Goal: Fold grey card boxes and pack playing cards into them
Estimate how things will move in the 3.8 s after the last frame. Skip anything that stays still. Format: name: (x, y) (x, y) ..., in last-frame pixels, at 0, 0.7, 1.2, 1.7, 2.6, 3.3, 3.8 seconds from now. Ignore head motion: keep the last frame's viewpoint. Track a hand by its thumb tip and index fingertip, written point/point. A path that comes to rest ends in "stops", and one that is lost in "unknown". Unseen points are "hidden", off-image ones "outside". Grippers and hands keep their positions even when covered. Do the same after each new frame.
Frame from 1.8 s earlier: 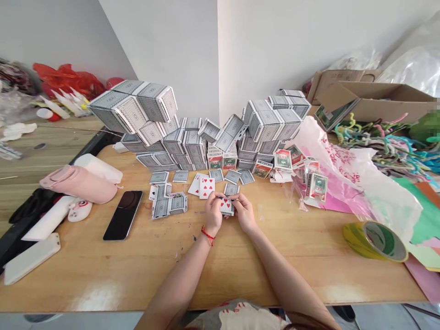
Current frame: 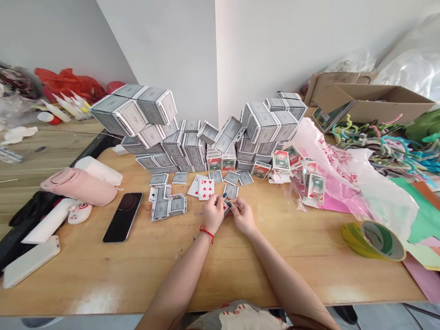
red hearts playing card: (226, 205) (231, 210) (231, 211) (231, 200) (232, 198) (231, 204) (245, 194)
left hand: (223, 198)/(225, 199) (227, 201)/(227, 209) (226, 199)/(226, 208) (226, 199)/(226, 205) (224, 198)/(226, 193) (226, 200)/(233, 201) (224, 199)/(226, 198)
right hand: (229, 204)/(229, 205) (231, 206)/(231, 211) (231, 203)/(230, 209) (236, 198)/(235, 201) (237, 202)/(234, 192) (236, 199)/(231, 197) (249, 192)/(250, 193)

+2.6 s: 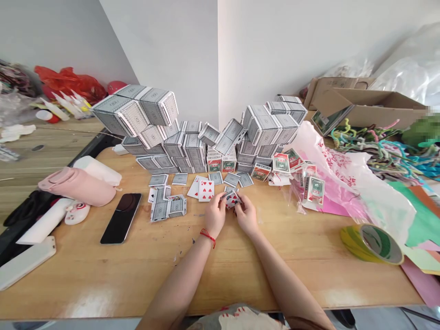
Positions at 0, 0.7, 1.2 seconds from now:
red hearts playing card: (232, 200) (231, 206) (245, 196)
left hand: (224, 199)/(226, 195) (226, 202)/(233, 203) (224, 200)/(226, 199)
right hand: (237, 204)/(234, 194) (236, 201)/(231, 199) (249, 194)/(250, 195)

